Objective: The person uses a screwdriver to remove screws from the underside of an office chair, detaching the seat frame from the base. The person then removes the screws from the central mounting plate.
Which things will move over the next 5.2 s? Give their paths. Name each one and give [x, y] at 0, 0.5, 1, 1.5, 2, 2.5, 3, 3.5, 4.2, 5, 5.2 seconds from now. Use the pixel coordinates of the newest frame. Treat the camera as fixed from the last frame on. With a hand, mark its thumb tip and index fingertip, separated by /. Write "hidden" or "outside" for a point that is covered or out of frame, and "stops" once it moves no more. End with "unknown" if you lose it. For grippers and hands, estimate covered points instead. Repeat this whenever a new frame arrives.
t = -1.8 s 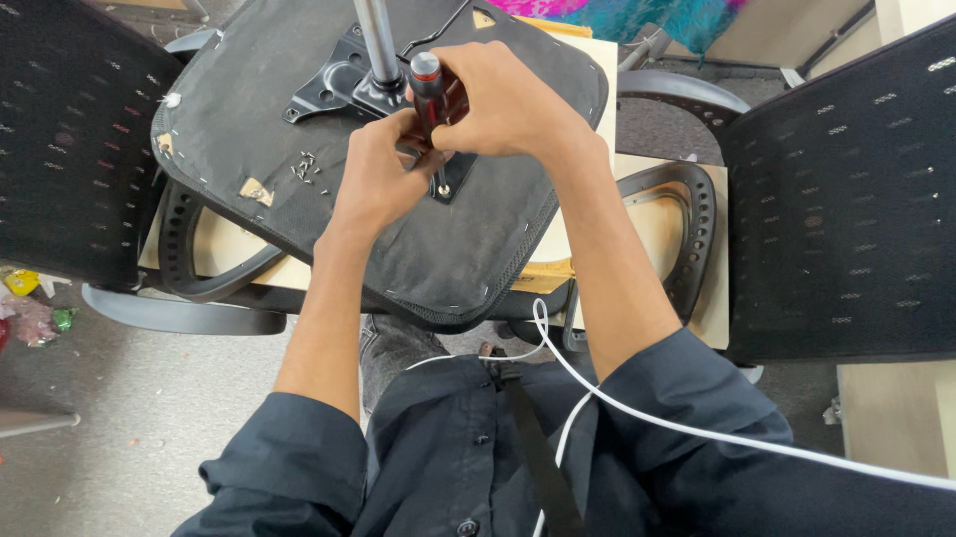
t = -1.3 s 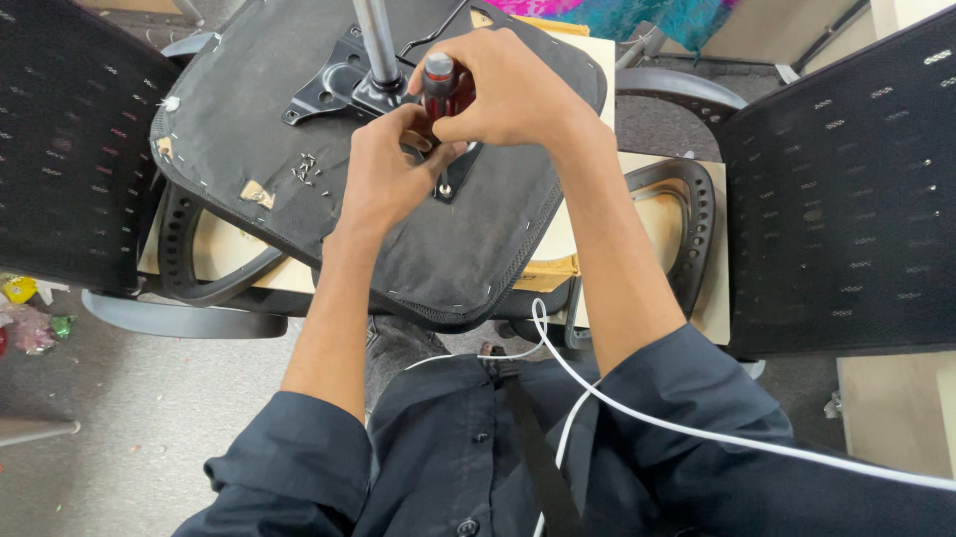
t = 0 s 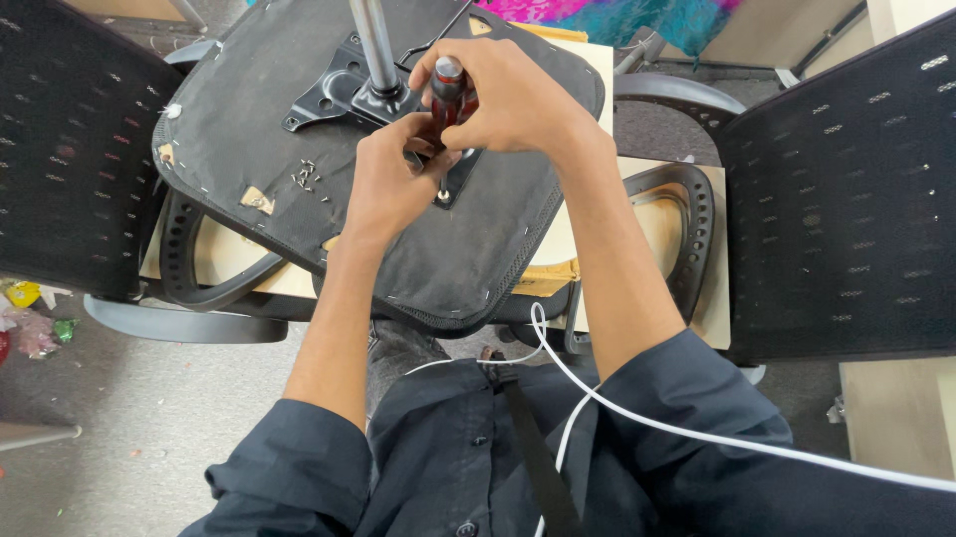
right hand: [450, 134]/[426, 87] [443, 134]/[424, 86] [440, 126]/[435, 86] [441, 138]/[441, 108] [436, 142]/[447, 101] [437, 143]/[431, 98] [441, 134]/[431, 88] [459, 122]/[443, 90] [452, 136]/[436, 85] [434, 143]/[440, 100] [444, 131]/[429, 91]

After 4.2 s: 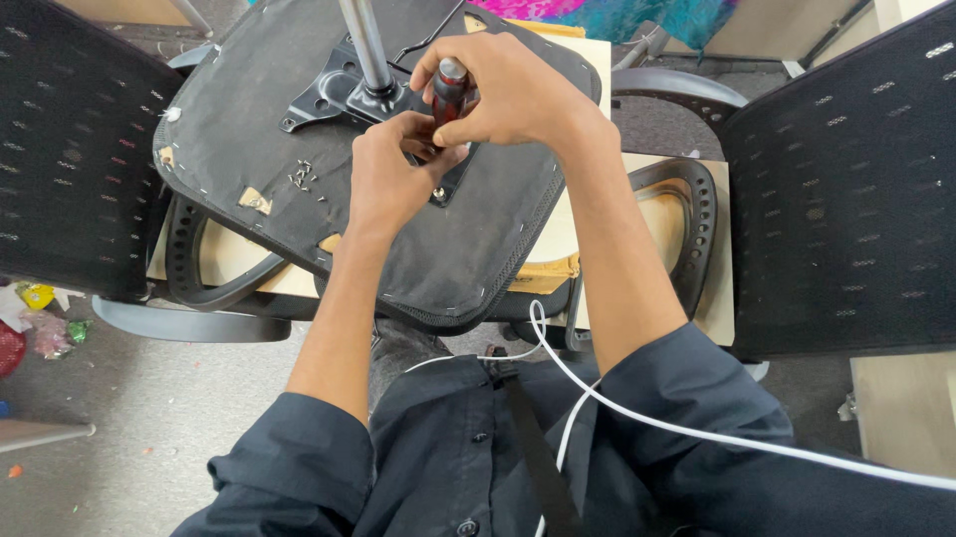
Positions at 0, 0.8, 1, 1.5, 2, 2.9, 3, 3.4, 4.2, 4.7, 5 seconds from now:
left hand: [461, 152]/[439, 128] [463, 161]/[429, 144] [466, 158]/[436, 130] [464, 157]/[433, 127] [460, 150]/[434, 135] [462, 150]/[435, 129] [464, 156]/[431, 133] [460, 150]/[443, 122] [418, 208]/[425, 186] stops
right hand: [445, 137]/[426, 86] [426, 145]/[431, 101] [436, 132]/[420, 93] [430, 142]/[441, 92] [433, 134]/[431, 80] [440, 135]/[431, 89] [446, 136]/[424, 94] [430, 141]/[435, 90] [420, 128]/[433, 89] [438, 131]/[418, 86] [413, 122]/[439, 100]

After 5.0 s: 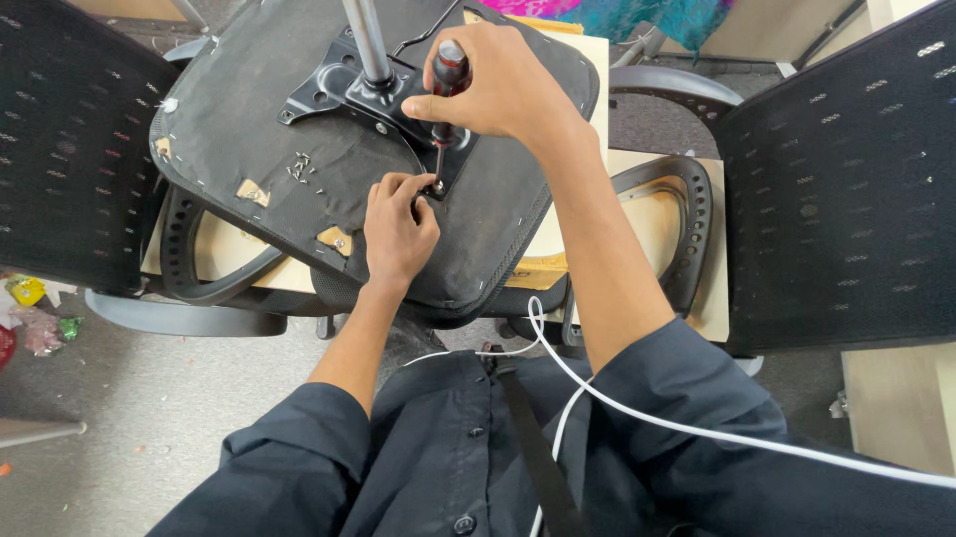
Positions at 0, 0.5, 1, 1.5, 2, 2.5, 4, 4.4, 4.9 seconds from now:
right hand: [414, 111]/[442, 88] [421, 115]/[422, 81] [440, 124]/[422, 81] [431, 119]/[430, 76] [411, 123]/[432, 98] [444, 126]/[420, 76] [445, 136]/[425, 99] [439, 121]/[443, 84] [422, 129]/[447, 102]

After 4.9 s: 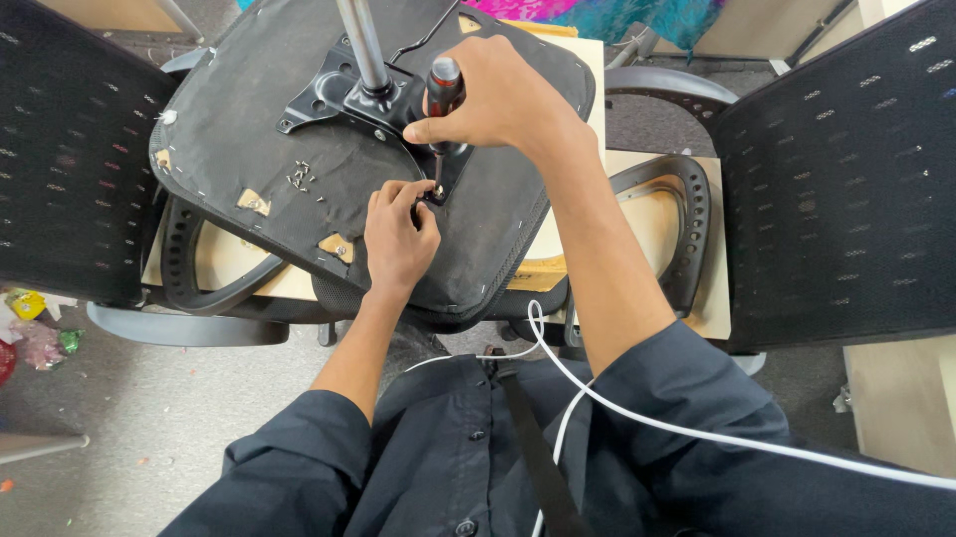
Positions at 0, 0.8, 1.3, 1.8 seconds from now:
right hand: [419, 136]/[444, 110] [423, 138]/[441, 111] [431, 158]/[428, 125] [443, 145]/[421, 113]

